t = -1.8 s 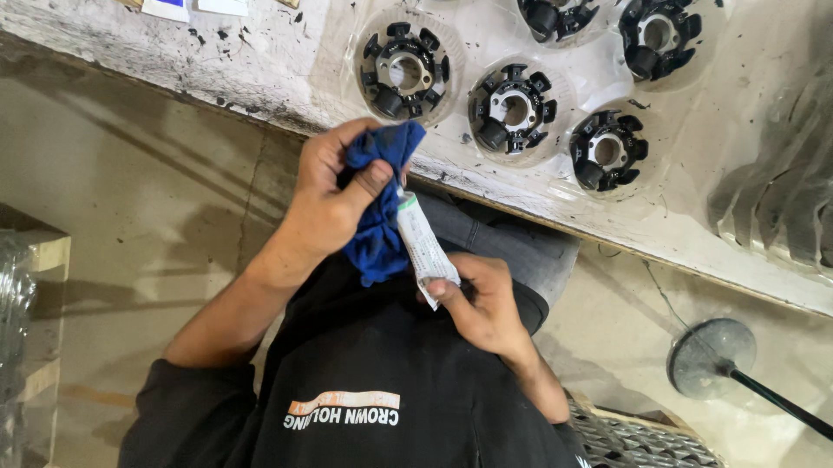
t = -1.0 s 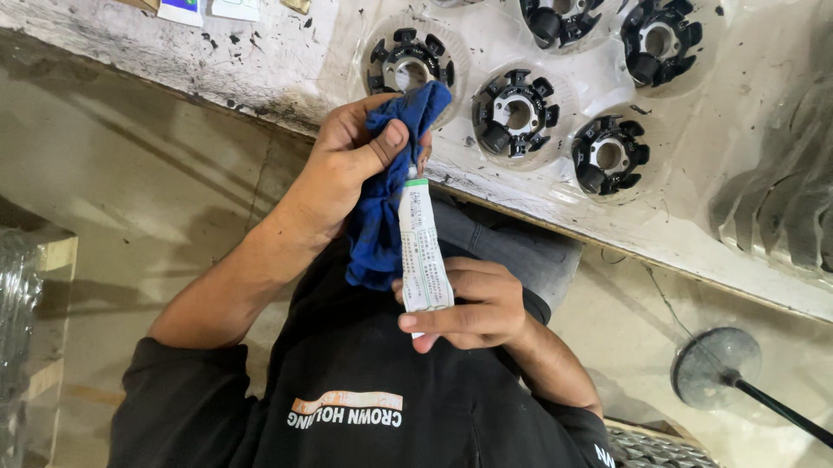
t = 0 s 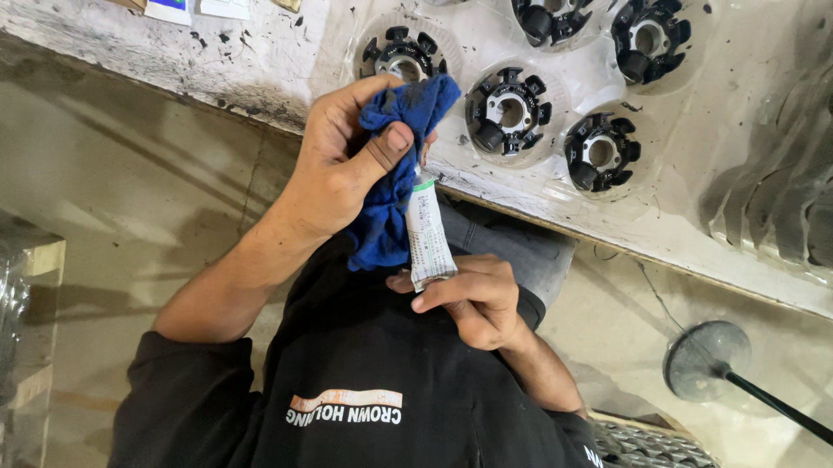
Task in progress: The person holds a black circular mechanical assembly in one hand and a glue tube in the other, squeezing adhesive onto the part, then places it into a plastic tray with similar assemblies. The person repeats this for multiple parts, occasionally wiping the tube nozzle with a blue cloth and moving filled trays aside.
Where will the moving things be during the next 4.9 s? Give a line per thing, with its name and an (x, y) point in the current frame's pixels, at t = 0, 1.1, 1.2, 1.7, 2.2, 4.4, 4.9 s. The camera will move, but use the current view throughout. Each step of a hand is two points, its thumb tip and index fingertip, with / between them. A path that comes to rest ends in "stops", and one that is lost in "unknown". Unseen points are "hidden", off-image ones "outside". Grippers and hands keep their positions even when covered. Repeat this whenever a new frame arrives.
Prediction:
blue cloth: (396, 169) (388, 205) (384, 205) (371, 214) (381, 212) hidden hidden
glue tube with black nozzle: (428, 234) (430, 275) (429, 274) (433, 269) (451, 236) (552, 239) (581, 257)
left hand: (405, 134)/(419, 94) (405, 164)/(421, 161) (402, 171)/(416, 167) (391, 213)/(390, 186) (393, 207)/(388, 184) (271, 14)/(283, 0) unknown
right hand: (436, 291)/(424, 304) (418, 350)/(406, 331) (420, 363)/(411, 328) (454, 324)/(449, 244) (451, 245)/(470, 221) (565, 260)/(565, 226) (597, 279)/(598, 249)

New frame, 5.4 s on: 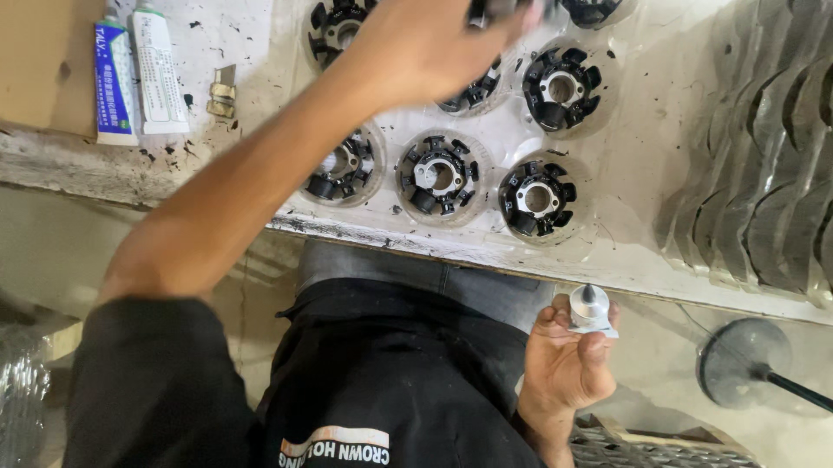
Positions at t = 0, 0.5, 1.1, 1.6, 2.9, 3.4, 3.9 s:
glue tube with black nozzle: (590, 309) (558, 315) (520, 344) (519, 343) (514, 351) (545, 349) (524, 347)
black circular stator assembly: (417, 110) (395, 199) (376, 264) (397, 259) (400, 251) (403, 248) (424, 252)
right hand: (596, 339)/(603, 311) (557, 341)/(587, 319) (517, 364)/(564, 360) (517, 353)/(565, 363) (503, 367)/(539, 384) (548, 372)/(588, 381) (526, 356)/(560, 378)

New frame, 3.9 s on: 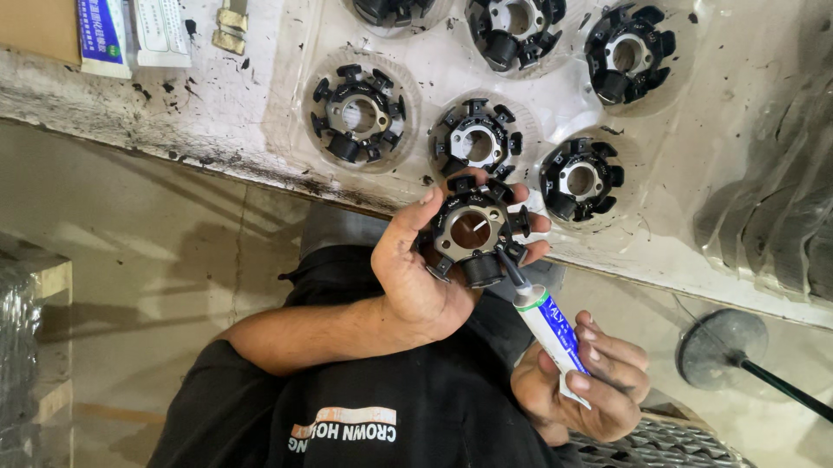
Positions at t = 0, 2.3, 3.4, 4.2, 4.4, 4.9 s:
glue tube with black nozzle: (552, 335) (615, 297) (556, 333) (546, 330) (549, 332) (578, 343)
black circular stator assembly: (471, 231) hidden outside stops
black circular stator assembly: hidden outside (496, 233) (508, 225) (510, 223) (486, 218)
left hand: (426, 195)/(480, 179) outside (470, 247)/(518, 215) (482, 225)/(531, 208) (479, 223)/(530, 207) (439, 186)/(496, 161)
right hand: (554, 345)/(588, 371) (610, 327)/(638, 319) (556, 353)/(598, 372) (536, 348)/(572, 372) (536, 345)/(572, 372) (578, 356)/(610, 383)

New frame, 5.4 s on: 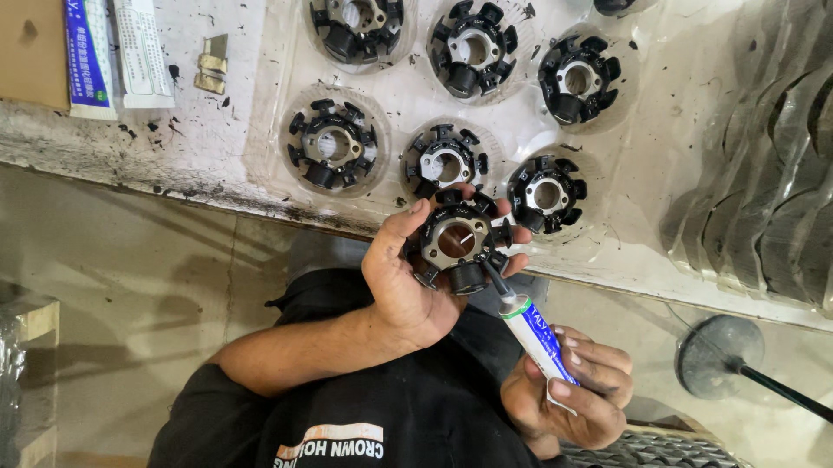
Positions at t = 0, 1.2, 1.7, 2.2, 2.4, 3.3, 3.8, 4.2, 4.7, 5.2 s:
glue tube with black nozzle: (536, 341) (634, 239) (616, 233) (611, 231) (612, 228) (617, 232) (615, 270) (598, 275) (584, 276) (536, 336)
black circular stator assembly: (622, 5) (622, 5) (622, 5) (622, 5) outside (524, 197) (455, 219) (448, 225) (442, 228) (461, 235)
right hand: (535, 350)/(566, 380) (638, 258)/(658, 271) (618, 250)/(645, 268) (611, 248)/(637, 264) (611, 244)/(638, 260) (623, 251)/(648, 261) (626, 295)/(655, 299) (608, 299)/(637, 300) (597, 302)/(629, 304) (539, 345)/(577, 367)

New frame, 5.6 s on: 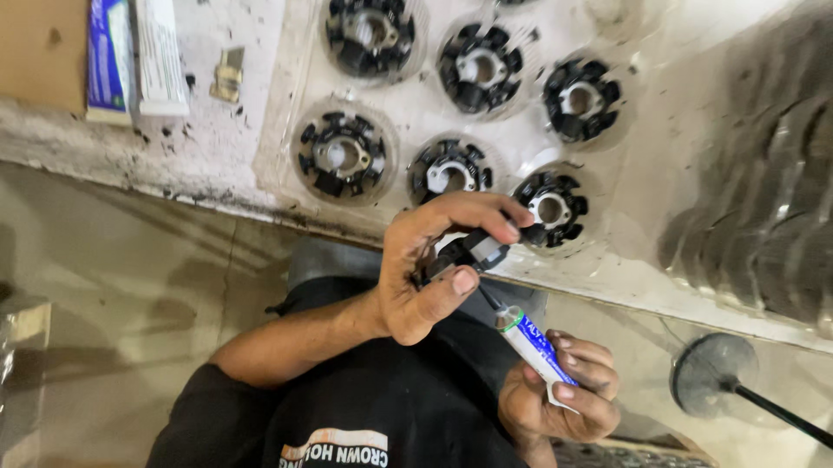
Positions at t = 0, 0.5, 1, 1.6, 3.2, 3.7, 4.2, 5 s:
glue tube with black nozzle: (534, 351) (516, 349) (518, 351) (545, 357) (622, 316) (612, 274) (611, 275) (578, 328)
black circular stator assembly: (466, 255) (451, 248) (453, 247) (451, 243) hidden hidden hidden (616, 25)
left hand: (465, 277)/(495, 238) (457, 274)/(489, 237) (459, 266)/(489, 232) (415, 227)/(459, 209) unknown
right hand: (528, 363)/(566, 385) (506, 355)/(544, 382) (511, 361)/(541, 385) (532, 413)/(575, 398) (629, 333)/(654, 353) (614, 289)/(634, 307) (614, 288)/(634, 307) (578, 346)/(611, 360)

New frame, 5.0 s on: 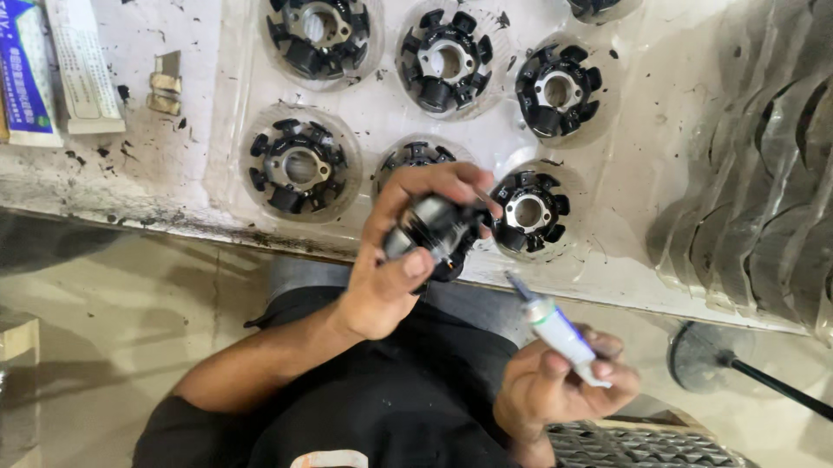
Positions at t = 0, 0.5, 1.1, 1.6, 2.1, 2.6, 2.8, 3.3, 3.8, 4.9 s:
glue tube with black nozzle: (564, 337) (519, 345) (514, 355) (516, 365) (533, 364) (529, 356) (529, 357) (522, 361) (568, 366) (615, 299)
black circular stator assembly: (436, 235) (437, 262) (438, 270) (439, 271) (434, 262) (440, 263) (440, 263) (438, 263) (438, 257) (429, 243)
left hand: (432, 250)/(467, 186) (448, 283)/(475, 242) (441, 286)/(476, 252) (432, 288)/(470, 253) (386, 238)/(438, 205) (400, 231)/(449, 213) (400, 229)/(451, 214) (398, 227)/(449, 215) (391, 216)/(449, 209) (382, 200)/(439, 190)
right hand: (563, 357)/(599, 369) (517, 356)/(554, 380) (506, 359)/(537, 395) (507, 367)/(534, 402) (532, 366)/(564, 403) (523, 362)/(556, 397) (523, 365)/(555, 398) (519, 364)/(550, 398) (577, 389)/(605, 406) (594, 314)/(625, 287)

